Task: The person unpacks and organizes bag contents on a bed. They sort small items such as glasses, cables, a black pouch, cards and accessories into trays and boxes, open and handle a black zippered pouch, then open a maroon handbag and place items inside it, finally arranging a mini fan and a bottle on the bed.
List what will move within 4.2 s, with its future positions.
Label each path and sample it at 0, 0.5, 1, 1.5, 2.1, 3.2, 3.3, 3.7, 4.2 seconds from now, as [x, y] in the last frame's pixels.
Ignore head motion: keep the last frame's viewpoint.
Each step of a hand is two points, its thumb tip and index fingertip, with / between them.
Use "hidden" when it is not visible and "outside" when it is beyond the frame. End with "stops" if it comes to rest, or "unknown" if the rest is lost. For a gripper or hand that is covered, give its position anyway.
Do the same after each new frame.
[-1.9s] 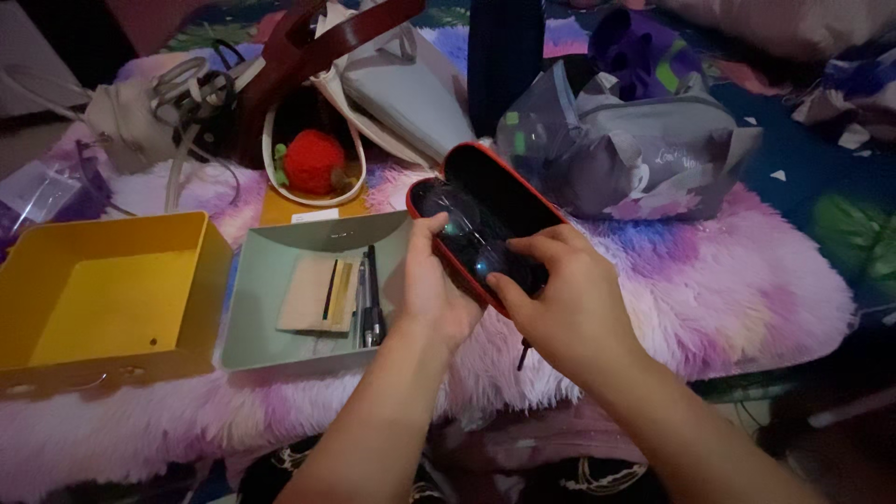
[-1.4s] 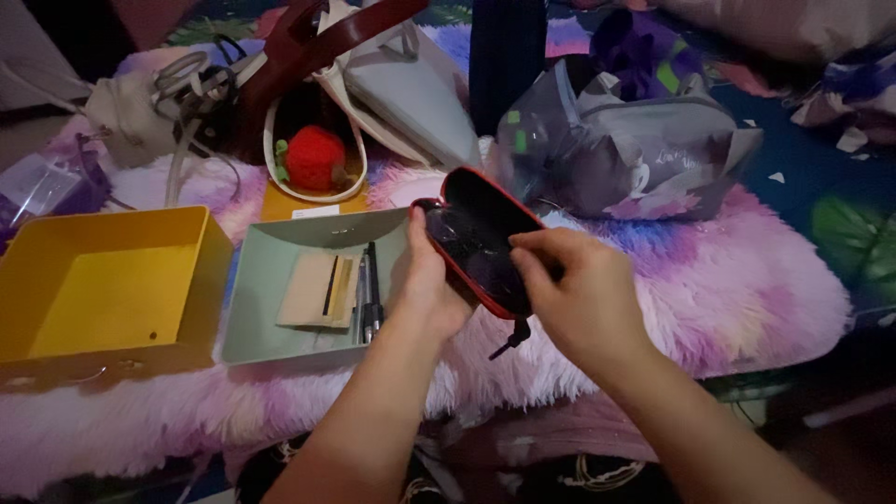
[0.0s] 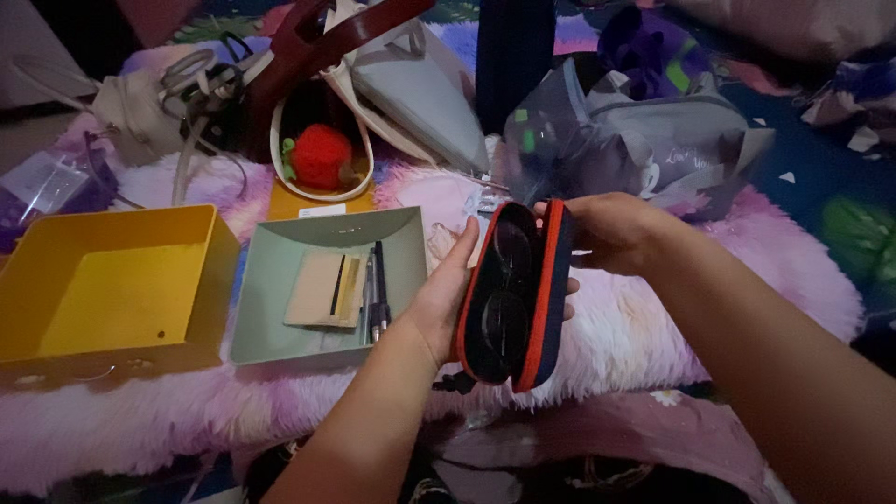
navy glasses case with red zipper: [515, 294] [515, 297] [511, 292] [471, 245] [446, 245] outside outside outside outside
left hand: [466, 210]/[557, 241] [507, 238]/[552, 279] [506, 220]/[543, 264] [430, 195]/[478, 216] [393, 201]/[452, 209] outside outside outside outside
right hand: [544, 205]/[537, 216] [548, 202]/[545, 216] [537, 201]/[544, 197] [492, 296]/[507, 288] [482, 322]/[494, 314] outside outside outside outside

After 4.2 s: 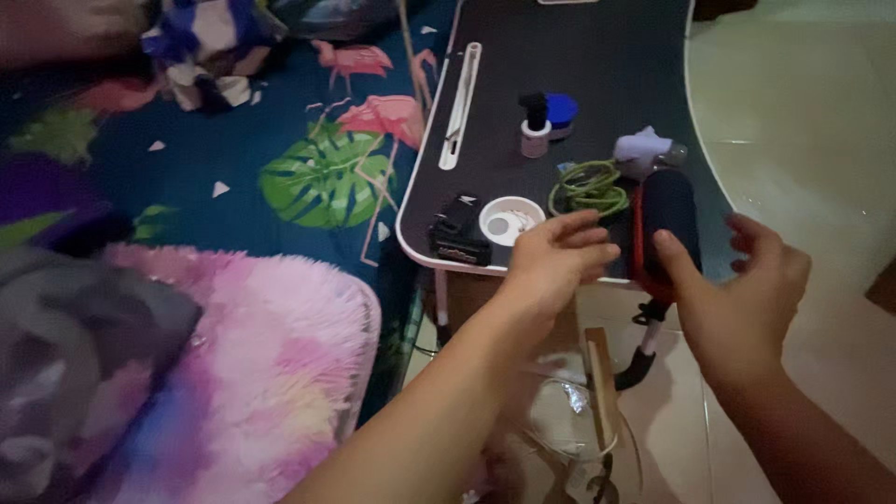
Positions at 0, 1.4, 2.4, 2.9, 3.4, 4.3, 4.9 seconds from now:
left hand: [610, 250]/[595, 217] outside outside outside outside unknown
right hand: [663, 245]/[740, 229] outside outside outside outside outside outside

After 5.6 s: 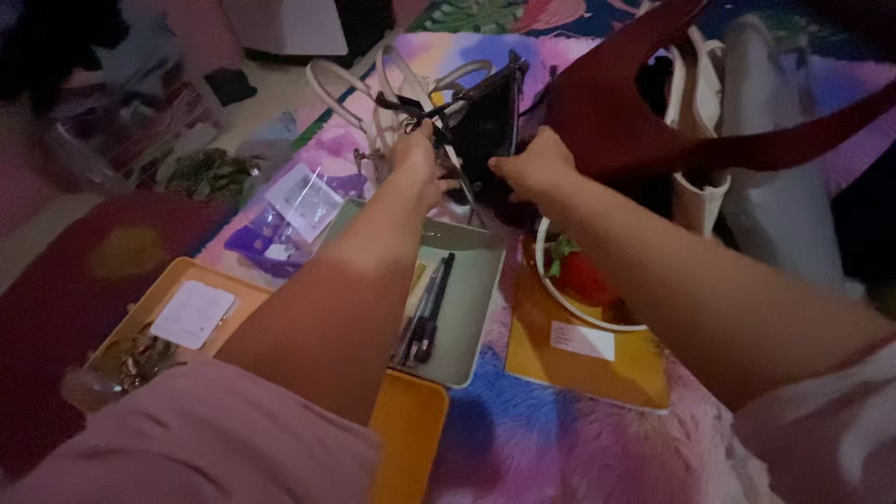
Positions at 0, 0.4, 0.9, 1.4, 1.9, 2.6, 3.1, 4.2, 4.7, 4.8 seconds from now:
small black zippered handbag: [483, 129] [479, 137] [560, 36] [643, 245] outside outside outside outside outside outside
left hand: [427, 122]/[438, 129] [442, 158]/[427, 142] [434, 144]/[418, 139] [640, 189]/[676, 202] outside outside outside outside outside outside
right hand: [496, 164]/[529, 146] [484, 146]/[507, 152] outside [754, 302]/[786, 277] outside outside outside/[758, 489] [669, 460]/[668, 409] [673, 500]/[697, 490] outside

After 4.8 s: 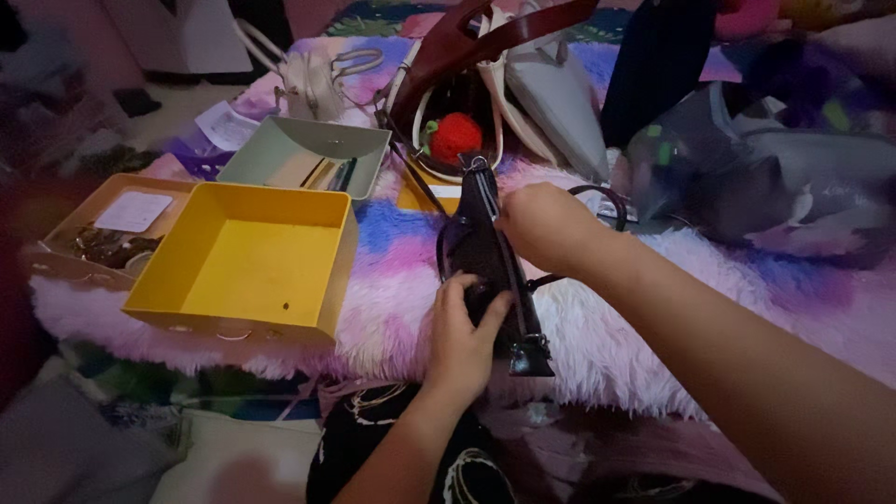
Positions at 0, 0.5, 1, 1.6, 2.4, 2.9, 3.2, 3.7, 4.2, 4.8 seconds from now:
small black zippered handbag: [486, 266] [488, 261] [484, 260] [477, 262] [474, 255] [456, 255] [451, 259] [451, 265] [448, 254] [448, 264]
flat lilac plastic box: hidden hidden hidden [470, 272] [470, 272] [463, 277] [502, 250] [639, 274] [628, 275] [628, 275]
left hand: [505, 299]/[474, 281] [490, 280]/[471, 281] [512, 282]/[477, 281] [462, 286]/[434, 268] [448, 268]/[441, 223] [491, 311]/[456, 233] [489, 315]/[439, 234] [480, 317]/[426, 248] [481, 327]/[445, 256] [481, 330]/[437, 255]
right hand: [501, 226]/[516, 229] [527, 352]/[545, 354] [502, 263]/[484, 223] [502, 280]/[514, 268] [518, 296]/[524, 261] [465, 284]/[488, 280] [530, 250]/[525, 249] [662, 269]/[701, 267] [468, 297]/[456, 278] [462, 302]/[463, 297]

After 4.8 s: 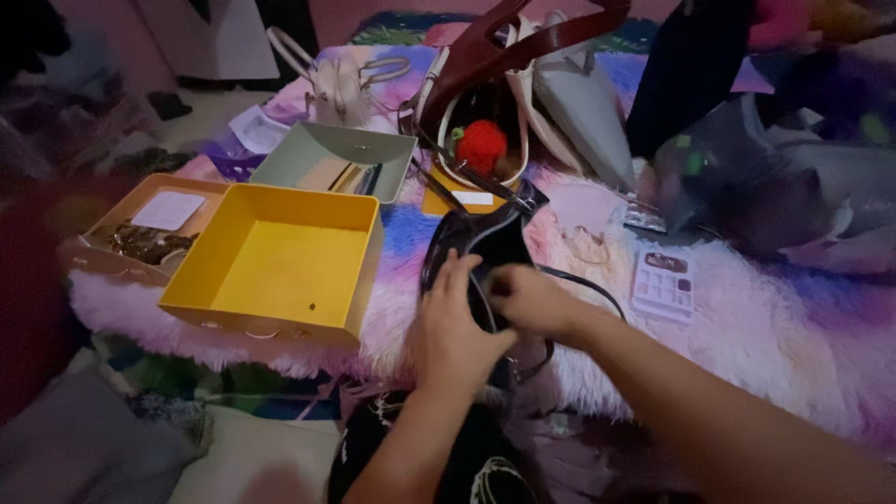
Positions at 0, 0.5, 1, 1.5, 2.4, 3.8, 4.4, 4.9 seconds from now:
keys on a ring: hidden [613, 260] [644, 293] [639, 306] stops
wristwatch with brown strap: hidden hidden hidden hidden hidden [652, 288] [679, 281] [679, 281]
left hand: [513, 333]/[473, 256] [505, 317]/[449, 248] [502, 321]/[443, 255] [432, 284]/[421, 270] [522, 325]/[459, 243] [517, 321]/[454, 244] [547, 346]/[464, 279] [515, 351]/[520, 370]
right hand: [492, 305]/[492, 300] [652, 246]/[633, 250] [650, 251]/[663, 243] [514, 291]/[504, 265] [525, 312]/[514, 288] [725, 239]/[721, 244] [515, 330]/[506, 305] [531, 326]/[534, 319]

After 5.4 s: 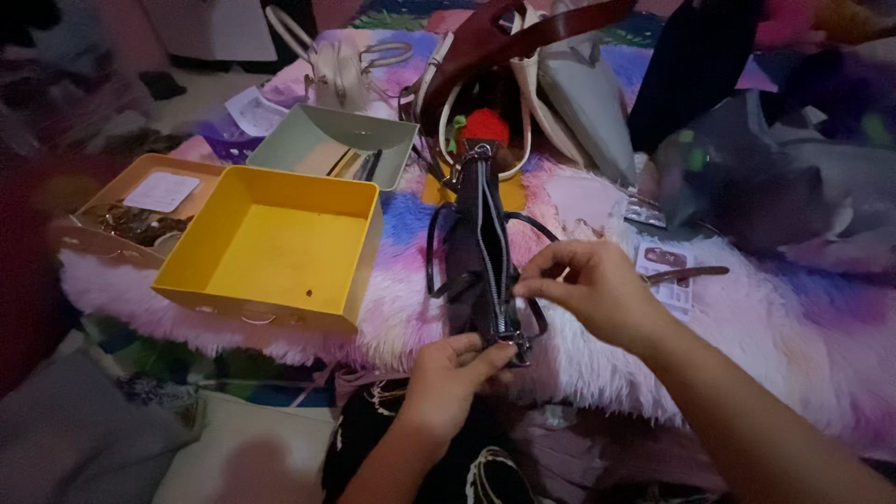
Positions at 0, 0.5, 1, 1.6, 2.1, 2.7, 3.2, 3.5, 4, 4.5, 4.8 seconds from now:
small black zippered handbag: [480, 252] [478, 248] [483, 251] [494, 254] [498, 218] outside outside [398, 29] [406, 30] [389, 41] [389, 41]
left hand: [507, 350]/[511, 355] [500, 346]/[509, 353] [499, 350]/[506, 358] [538, 362]/[441, 275] [541, 324]/[495, 256] [460, 85]/[412, 48] [410, 65]/[372, 43] [410, 81]/[378, 49] [419, 49]/[363, 26] [279, 120]/[261, 120] [154, 194]/[128, 195]
right hand: [520, 292]/[527, 286] [513, 223]/[521, 217] [513, 147]/[523, 143] [513, 241]/[534, 232] [502, 240]/[509, 209] [430, 48]/[451, 32] [421, 80]/[423, 55] [423, 96]/[422, 76] [419, 107]/[416, 92] [317, 110]/[316, 93] [242, 145]/[239, 128]

